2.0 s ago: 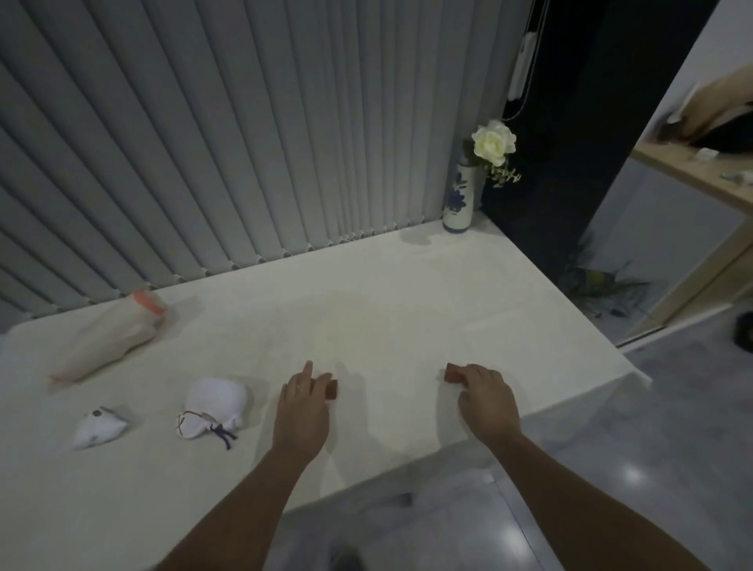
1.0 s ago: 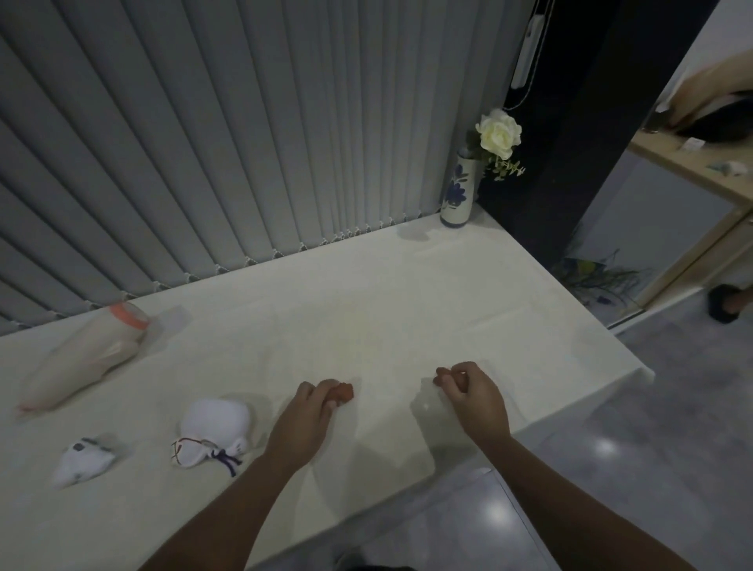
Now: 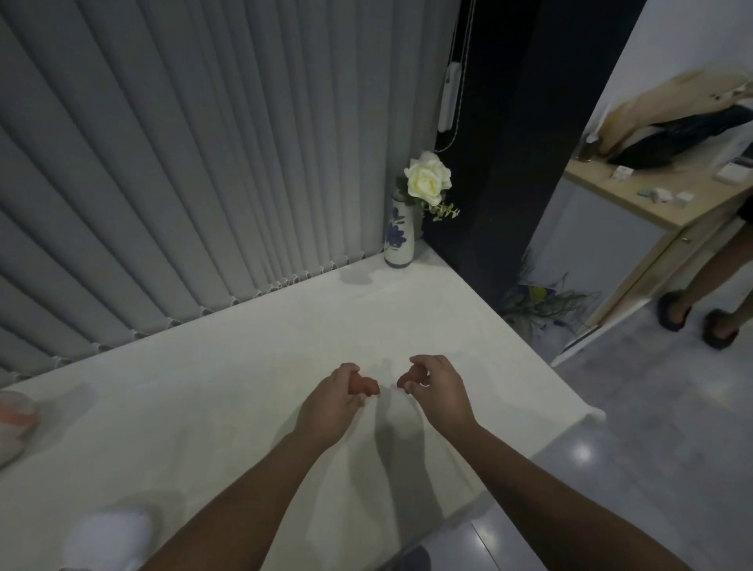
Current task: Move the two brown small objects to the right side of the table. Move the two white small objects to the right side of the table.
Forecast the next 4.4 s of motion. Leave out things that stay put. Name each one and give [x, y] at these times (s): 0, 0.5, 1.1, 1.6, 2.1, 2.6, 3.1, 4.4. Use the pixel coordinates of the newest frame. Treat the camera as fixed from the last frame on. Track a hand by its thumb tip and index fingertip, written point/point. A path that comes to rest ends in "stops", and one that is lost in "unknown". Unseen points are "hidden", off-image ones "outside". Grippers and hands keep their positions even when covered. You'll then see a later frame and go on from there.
small brown wooden figurine: [364, 385] [380, 361] [390, 355] stops
small brown wooden figurine: [412, 377] [419, 354] [410, 353] [410, 358] stops
small white ceramic figurine: outside outside outside outside outside outside outside [18, 534]
round white ceramic figurine with purple cord: [108, 544] [108, 544] [108, 544] [108, 544] [108, 544] [108, 544] [108, 544] [114, 508]
left hand: [358, 395]/[357, 372] [377, 370]/[381, 348] [384, 365]/[392, 351] [382, 372]/[381, 338] [346, 382]/[337, 351] [177, 470]/[172, 440] outside outside
right hand: [411, 386]/[410, 361] [422, 362]/[416, 346] [414, 363]/[409, 355] [408, 361]/[409, 340] [397, 364]/[395, 338] [252, 454]/[251, 414] outside/[52, 552] [92, 532]/[90, 492]

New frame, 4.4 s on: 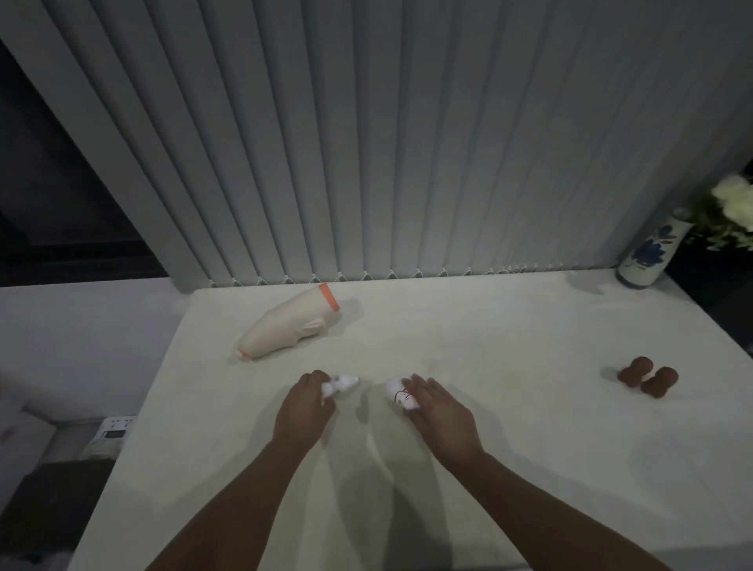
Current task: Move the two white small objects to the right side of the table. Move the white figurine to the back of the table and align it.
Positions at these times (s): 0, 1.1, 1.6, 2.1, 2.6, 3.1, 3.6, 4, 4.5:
small white ceramic figurine: [339, 385] [514, 340] stops
round white ceramic figurine with purple cord: [404, 396] [560, 350] [563, 356] [560, 356] [580, 361] stops
left hand: [327, 405]/[330, 389] [515, 337]/[511, 325] [521, 337]/[519, 324] [520, 337]/[520, 320] [445, 327]/[433, 304] [281, 366]/[267, 340] [255, 363]/[238, 336] [271, 343]/[254, 330] [264, 328]/[249, 314]
right hand: [409, 404]/[404, 375] [571, 344]/[572, 339] [578, 348]/[576, 346] [582, 354]/[572, 348] [511, 340]/[509, 307] [343, 362]/[343, 326] [299, 374]/[287, 334] [296, 355]/[284, 320] [285, 342]/[277, 304]

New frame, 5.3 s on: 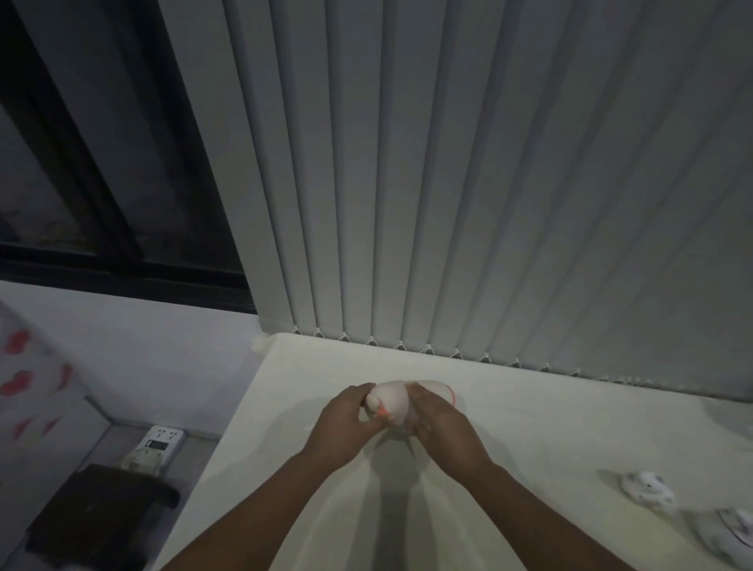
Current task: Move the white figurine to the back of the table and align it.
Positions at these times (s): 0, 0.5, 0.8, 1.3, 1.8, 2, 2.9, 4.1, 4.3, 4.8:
tall white and pink doll figurine: [404, 403] [413, 386] [432, 399] [468, 432] [551, 440] [592, 435] [622, 419] [744, 406] outside outside
left hand: [394, 417]/[384, 394] [415, 390]/[407, 366] [430, 391]/[427, 364] [469, 425]/[471, 394] [561, 437]/[555, 404] [609, 437]/[595, 399] [635, 456]/[613, 412] [746, 448]/[723, 405] outside outside
right hand: [414, 423]/[410, 385] [420, 401]/[422, 365] [442, 410]/[436, 374] [484, 442]/[472, 405] [569, 445]/[564, 406] [617, 448]/[599, 405] [645, 446]/[622, 407] outside/[752, 408] outside outside

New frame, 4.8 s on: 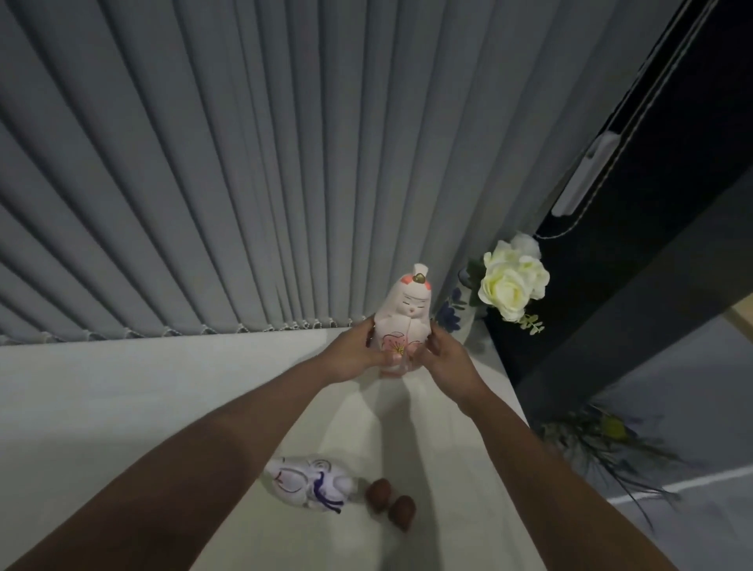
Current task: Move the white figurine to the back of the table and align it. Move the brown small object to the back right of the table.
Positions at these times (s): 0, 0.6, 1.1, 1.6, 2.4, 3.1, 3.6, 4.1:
small brown wooden figurine: [379, 494] [379, 494] [379, 494] [379, 494] [379, 494] [383, 494] [435, 445] [464, 410]
small brown wooden figurine: [402, 512] [402, 512] [402, 512] [402, 512] [402, 512] [408, 508] [474, 447] [498, 400]
tall white and pink doll figurine: [404, 323] [410, 305] stops
left hand: [402, 362]/[396, 327] [407, 338]/[400, 300] [414, 331]/[401, 297] [403, 343]/[389, 308] [373, 534]/[382, 468] [380, 505]/[381, 483] [440, 457]/[431, 447] [474, 418]/[464, 409]
right hand: [409, 345]/[410, 320] [415, 332]/[422, 305] [417, 325]/[419, 308] [420, 324]/[420, 321] [403, 519]/[413, 478] [408, 531]/[402, 518] [487, 464]/[474, 452] [514, 411]/[501, 393]

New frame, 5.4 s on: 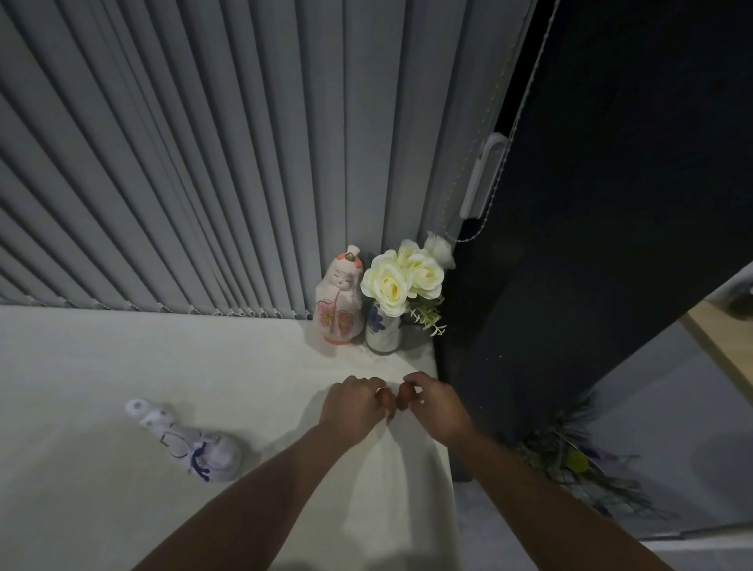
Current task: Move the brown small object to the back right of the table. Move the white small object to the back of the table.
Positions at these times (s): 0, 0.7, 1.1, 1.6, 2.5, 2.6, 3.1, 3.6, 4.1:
small white ceramic figurine: [148, 414] [148, 414] [152, 418] [156, 423] [164, 417] [164, 418] [221, 394] [282, 362] [291, 360]
round white ceramic figurine with purple cord: [202, 453] [202, 453] [202, 453] [194, 443] [199, 441] [197, 444] [274, 402] [321, 378] [327, 376]
left hand: [384, 405]/[380, 392] [314, 404]/[316, 375] [172, 409]/[201, 381] [106, 451]/[140, 405] [123, 422]/[149, 400] [126, 420]/[150, 399] [190, 392]/[207, 376] [256, 356]/[274, 340] [264, 352]/[284, 336]
right hand: [418, 401]/[404, 388] [393, 427]/[387, 419] [270, 458]/[291, 421] [147, 471]/[187, 433] [166, 450]/[185, 431] [167, 450]/[183, 432] [257, 404]/[266, 386] [309, 369]/[315, 356] [319, 364]/[325, 353]

